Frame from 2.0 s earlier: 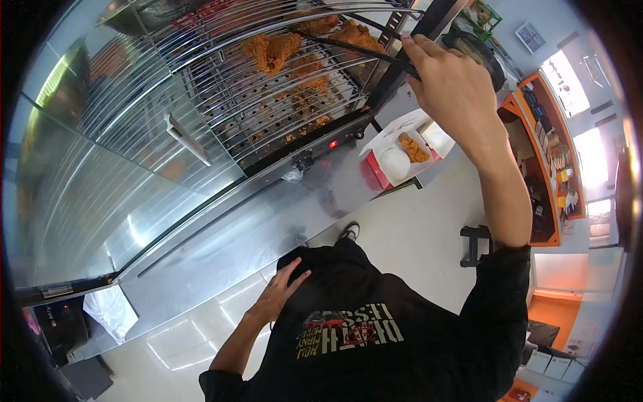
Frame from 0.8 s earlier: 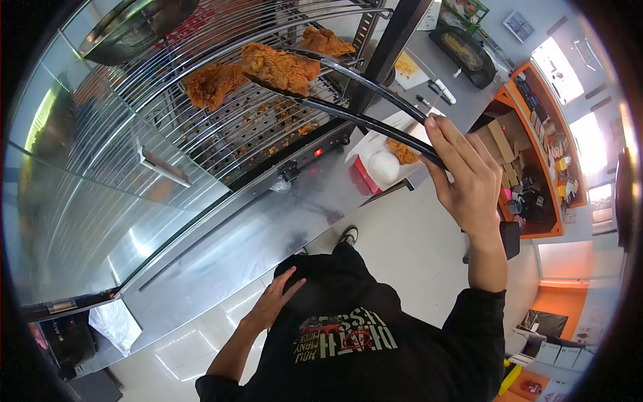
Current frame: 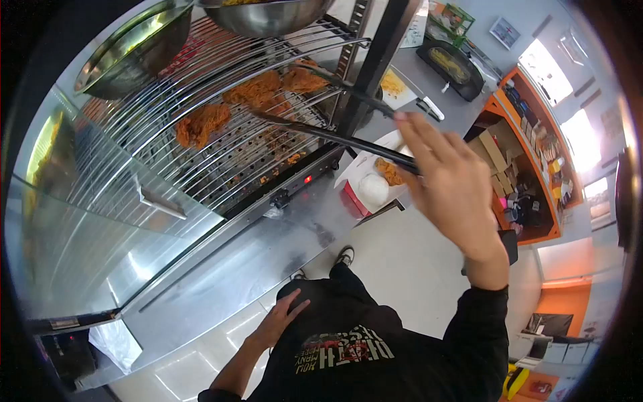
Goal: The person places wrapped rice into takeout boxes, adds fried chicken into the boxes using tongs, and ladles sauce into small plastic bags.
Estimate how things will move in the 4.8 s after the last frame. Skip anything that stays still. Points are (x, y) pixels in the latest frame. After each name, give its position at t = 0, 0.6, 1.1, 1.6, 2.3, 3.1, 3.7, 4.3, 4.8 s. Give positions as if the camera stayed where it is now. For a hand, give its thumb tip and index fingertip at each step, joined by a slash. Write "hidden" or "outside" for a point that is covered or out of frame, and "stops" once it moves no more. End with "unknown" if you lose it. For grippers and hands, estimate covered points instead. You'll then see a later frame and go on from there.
black tongs: (347, 119) (378, 90) (361, 99) (362, 91) (483, 158) (452, 149) (454, 144) (414, 219) (418, 102)
small fried chicken piece: (304, 77) (304, 77) (300, 76) (303, 64) (439, 110) (423, 138) stops
sliding glass door with handle: (111, 201) (111, 201) (111, 201) (111, 201) (111, 201) (111, 201) (111, 201) (111, 201) (170, 160)
left hand: (297, 332)/(308, 300) (295, 336)/(310, 303) (295, 339)/(308, 306) (293, 340)/(307, 306) (305, 324)/(334, 289) (334, 288)/(346, 272) (320, 296)/(338, 275) (202, 212)/(147, 211) (280, 169)/(227, 149)
right hand: (417, 166)/(406, 120) (431, 122)/(421, 85) (402, 138)/(415, 96) (408, 129)/(416, 109) (511, 209)/(505, 198) (458, 164)/(465, 167) (462, 159)/(471, 160) (443, 254)/(444, 236) (447, 141)/(440, 133)

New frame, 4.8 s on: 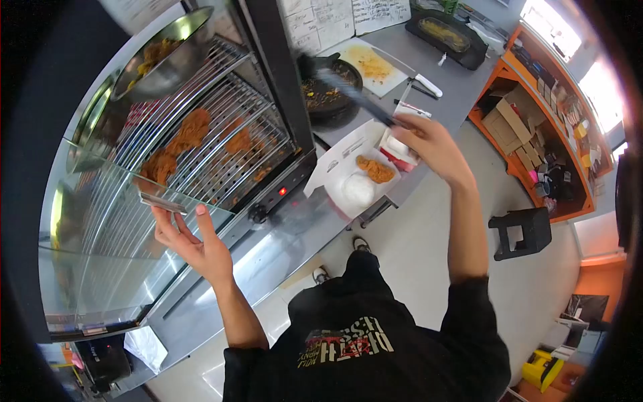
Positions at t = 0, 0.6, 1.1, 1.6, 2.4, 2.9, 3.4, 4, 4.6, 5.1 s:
black tongs: (354, 93) (287, 98) hidden hidden hidden hidden hidden hidden (317, 121) (317, 121)
sliding glass door with handle: (126, 216) (168, 143) (169, 151) (167, 158) (113, 220) (155, 173) (176, 157) (198, 163) stops
printed paper receipt: (136, 12) (136, 12) (136, 12) outside (114, 40) (146, 17) (154, 25) (135, 36) (109, 86) (145, 47)
left hand: (197, 208)/(155, 203) (286, 137)/(239, 107) (271, 123)/(238, 113) (245, 123)/(234, 118) (176, 192)/(168, 190) (225, 149)/(214, 145) (287, 115)/(266, 96) unknown
right hand: (397, 132)/(397, 122) (292, 120)/(293, 118) (287, 110)/(293, 102) outside (130, 25)/(107, 8) unknown

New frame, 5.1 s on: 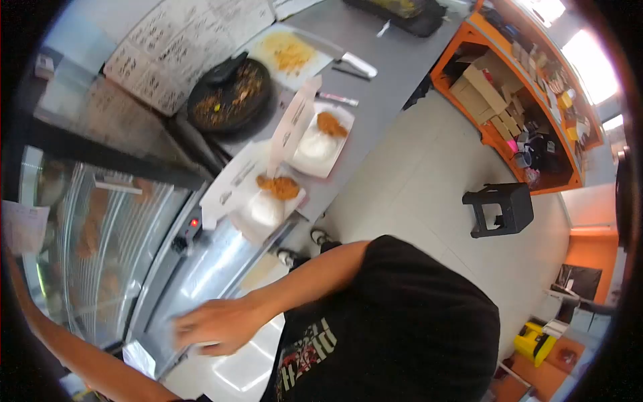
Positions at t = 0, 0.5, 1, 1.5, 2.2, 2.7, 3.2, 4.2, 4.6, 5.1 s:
printed paper receipt: (25, 227) (39, 228) hidden hidden hidden hidden hidden hidden hidden hidden
right hand: (210, 346)/(188, 343) (309, 279)/(308, 270) (267, 314)/(278, 307) (215, 357)/(217, 357) (172, 398)/(172, 397) outside outside (390, 357)/(391, 355) (483, 274)/(482, 273) (552, 202)/(551, 204)

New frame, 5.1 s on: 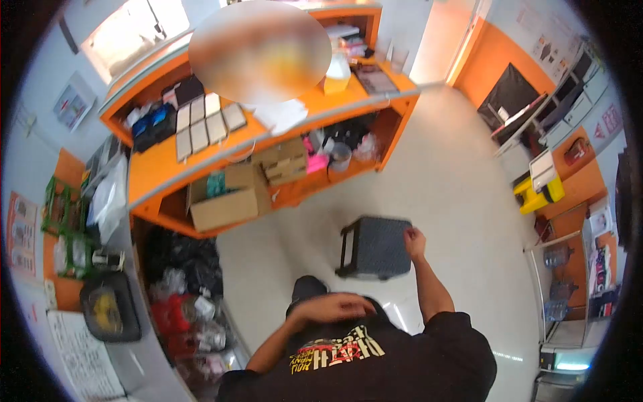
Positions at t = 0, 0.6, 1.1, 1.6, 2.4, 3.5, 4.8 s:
stack of yellow and orange paper cartons: (337, 75) (337, 75) (337, 75) (337, 75) (337, 75) (337, 75) (278, 63)
left hand: (357, 312)/(365, 310) (337, 127)/(341, 138) (293, 80)/(300, 86) (193, 150)/(193, 150) (127, 244)/(127, 249) (306, 75)/(305, 71) (298, 72)/(298, 67)
right hand: (405, 233)/(407, 232) (351, 60)/(349, 54) (317, 44)/(313, 38) (203, 152)/(197, 146) (264, 138)/(263, 138) (314, 48)/(311, 48) (290, 48)/(286, 47)

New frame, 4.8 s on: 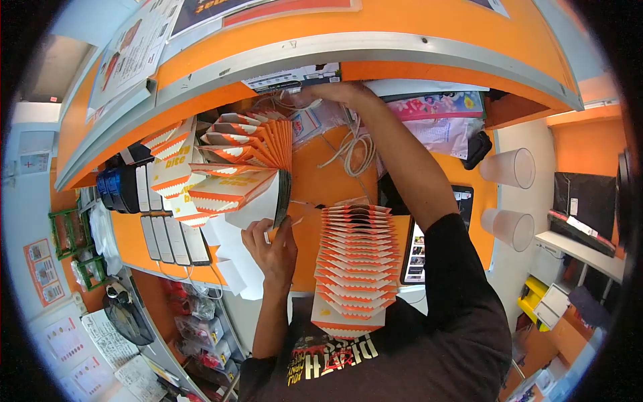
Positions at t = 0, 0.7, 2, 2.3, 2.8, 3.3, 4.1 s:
stack of yellow and orange paper cartons: (249, 176) (247, 153) (254, 147) stops
pack of small zip bags: (316, 121) (312, 135) (495, 191) (486, 271) (455, 244) (464, 246) (461, 307)
small clear plastic bag: hidden hidden hidden (391, 146) (347, 163) (372, 168) (417, 175)
left hand: (286, 227)/(286, 220) (275, 193)/(276, 186) (371, 163)/(374, 154) (378, 151)/(382, 146) (343, 159)/(346, 154) (366, 167)/(376, 161) (422, 167)/(420, 156)
right hand: (299, 94)/(296, 75) (307, 122)/(300, 117) (494, 219)/(505, 216) (485, 286)/(492, 289) (456, 266)/(464, 262) (462, 259)/(470, 266) (453, 319)/(459, 323)

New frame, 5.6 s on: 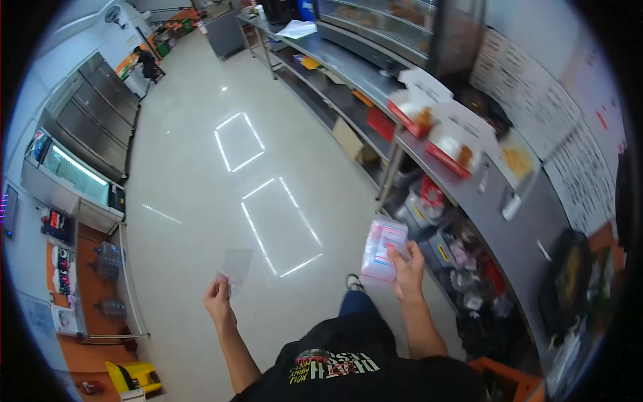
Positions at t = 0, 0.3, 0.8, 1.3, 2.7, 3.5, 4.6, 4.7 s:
pack of small zip bags: (384, 250) (273, 142) (281, 67) (247, 38) (266, 17) stops
small clear plastic bag: (234, 269) (192, 230) (226, 72) (208, 67) (267, 15) stops
small clear zip bag: hidden hidden hidden hidden hidden (259, 12) (249, 29) (248, 27)
left hand: (224, 281)/(226, 278) (189, 225)/(191, 226) (224, 66)/(224, 68) (206, 63)/(206, 65) (264, 14)/(267, 13) (259, 12)/(260, 14) (248, 28)/(249, 30) (249, 26)/(250, 27)
right hand: (389, 250)/(396, 249) (274, 133)/(280, 130) (280, 60)/(284, 59) (247, 34)/(249, 33) (265, 14)/(268, 15) (262, 10)/(263, 10) (248, 29)/(251, 29) (248, 26)/(253, 26)

